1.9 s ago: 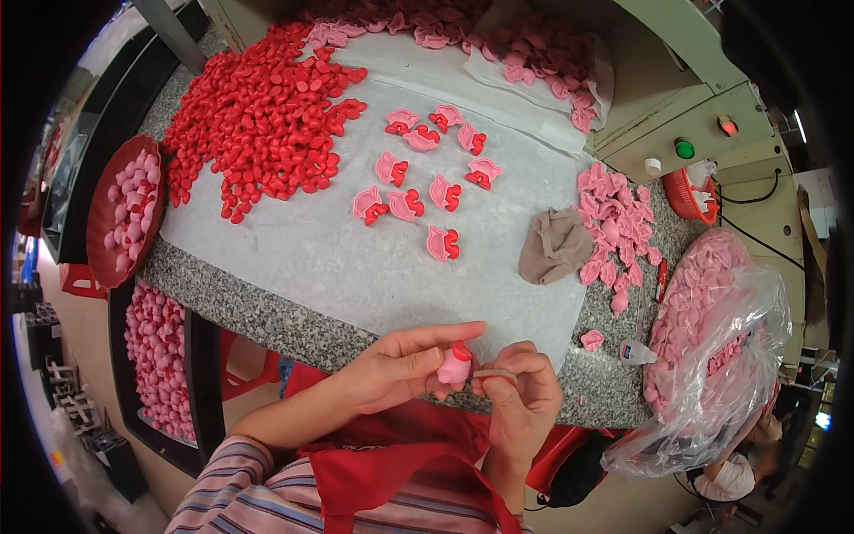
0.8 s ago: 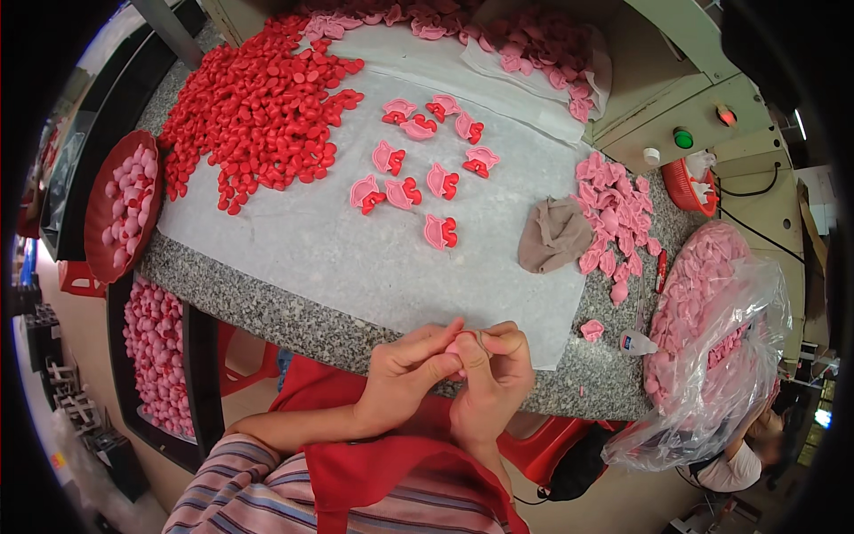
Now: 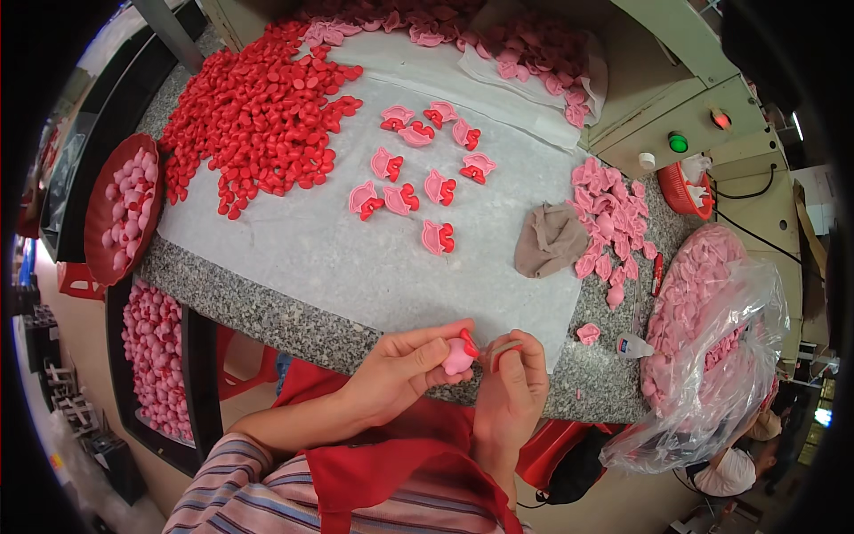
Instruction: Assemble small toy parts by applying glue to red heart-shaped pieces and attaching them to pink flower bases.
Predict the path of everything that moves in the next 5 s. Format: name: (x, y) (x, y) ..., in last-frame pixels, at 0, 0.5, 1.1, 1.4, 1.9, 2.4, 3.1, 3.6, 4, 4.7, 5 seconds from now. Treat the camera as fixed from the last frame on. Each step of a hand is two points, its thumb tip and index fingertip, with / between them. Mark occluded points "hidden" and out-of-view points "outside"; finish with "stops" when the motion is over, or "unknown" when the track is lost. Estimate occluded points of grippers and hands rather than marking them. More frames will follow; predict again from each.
round pink toy with red feet: (459, 354) (451, 345) (449, 353) (454, 361) (443, 350) (443, 348) (436, 360) (439, 347) (412, 338) (412, 328) (410, 345)
small red-handled blade: (504, 354) (506, 354) (461, 373) (476, 366) (501, 355) (502, 357) (532, 320) (450, 354) (488, 337) (453, 348) (424, 334)
left hand: (437, 340)/(467, 326) (424, 325)/(461, 315) (423, 332)/(460, 328) (440, 341)/(465, 336) (464, 303)/(461, 363) (456, 295)/(456, 357) (449, 308)/(438, 354) (436, 293)/(431, 344) (401, 280)/(416, 337) (401, 259)/(419, 338) (399, 273)/(416, 339)
right hand: (510, 356)/(514, 331) (507, 361)/(524, 336) (452, 380)/(466, 371) (456, 350)/(469, 352) (507, 354)/(519, 342) (493, 360)/(507, 345) (530, 323)/(542, 320) (449, 352)/(452, 350) (492, 336)/(501, 327) (448, 346)/(463, 329) (417, 343)/(427, 327)

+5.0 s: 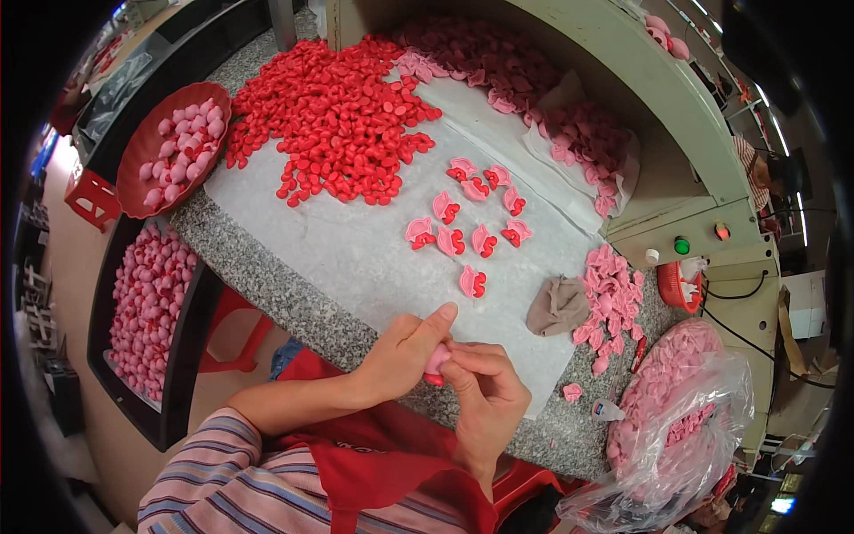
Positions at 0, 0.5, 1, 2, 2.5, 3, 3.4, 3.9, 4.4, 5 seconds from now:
round pink toy with red feet: (436, 364) (449, 366) (445, 356) (458, 366) (459, 334) (461, 347) (457, 343) (221, 155) hidden hidden
small red-handled blade: (451, 358) (489, 346) (449, 359) (478, 355) (491, 352) (491, 359) (489, 374) (522, 348) (659, 330) (675, 315)
left hand: (446, 301)/(440, 362) (458, 305)/(449, 371) (451, 300)/(441, 364) (470, 395)/(474, 343) (438, 306)/(467, 335) (436, 316)/(471, 342) (444, 349)/(464, 330) (226, 162)/(219, 148) (383, 235)/(396, 209) (472, 308)/(479, 271)
right hand: (443, 364)/(456, 352) (482, 353)/(492, 353) (445, 359)/(458, 355) (462, 374)/(476, 357) (499, 354)/(494, 344) (488, 369)/(488, 356) (455, 361)/(477, 338) (506, 352)/(511, 332) (667, 338)/(677, 331) (586, 411)/(611, 420)

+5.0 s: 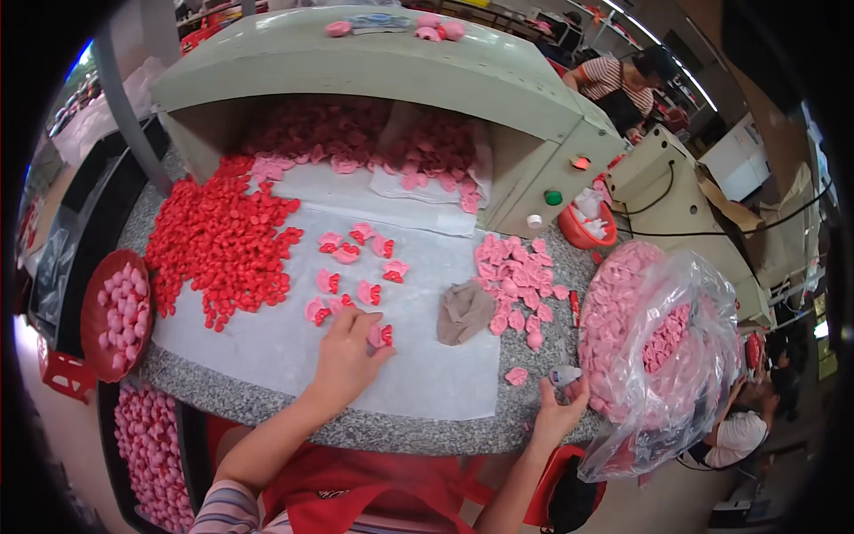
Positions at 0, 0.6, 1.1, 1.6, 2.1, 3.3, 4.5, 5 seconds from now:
small glue bottle: (566, 376) (450, 321) (469, 361) (422, 440) (415, 436) (422, 437) (426, 431) (440, 429)
pink half shell with red feet: (380, 335) (394, 365) (405, 369) (399, 377) hidden (399, 383) (396, 387) (390, 387)
left hand: (390, 351)/(378, 319) (371, 369)/(394, 340) (368, 366)/(395, 345) (366, 379)/(386, 354) unknown
right hand: (554, 384)/(584, 378) (447, 330)/(462, 317) (474, 377)/(481, 364) (422, 443)/(433, 418) (417, 438)/(426, 417) (422, 437)/(431, 419) (425, 431)/(433, 413) (433, 427)/(443, 409)

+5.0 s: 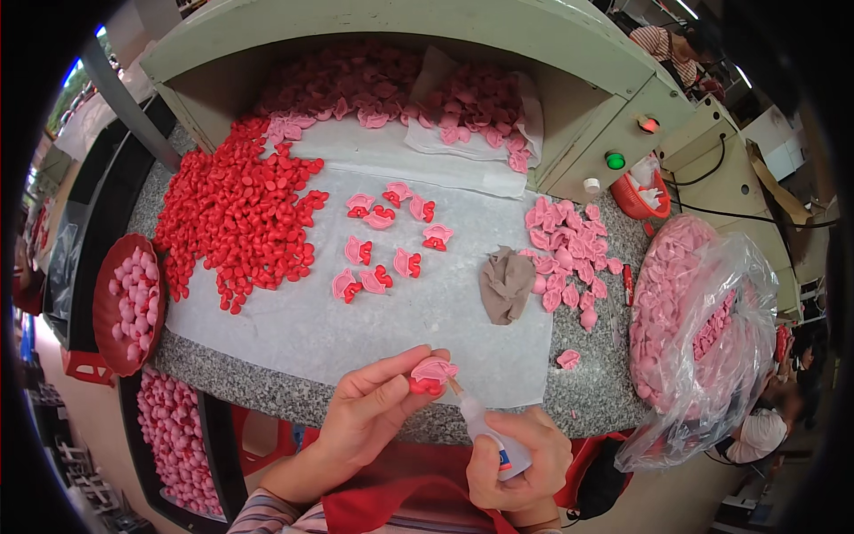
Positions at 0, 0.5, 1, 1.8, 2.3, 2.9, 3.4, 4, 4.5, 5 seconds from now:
small glue bottle: (498, 445) (502, 443) (508, 442) (503, 443) (496, 443) (484, 447) (480, 456) (475, 455) (480, 457) (474, 453)
right hand: (484, 430)/(498, 413) (486, 431)/(503, 412) (490, 429)/(506, 411) (489, 429)/(502, 412) (481, 428)/(494, 411) (468, 432)/(483, 415) (466, 445)/(479, 427) (461, 442)/(473, 424) stops

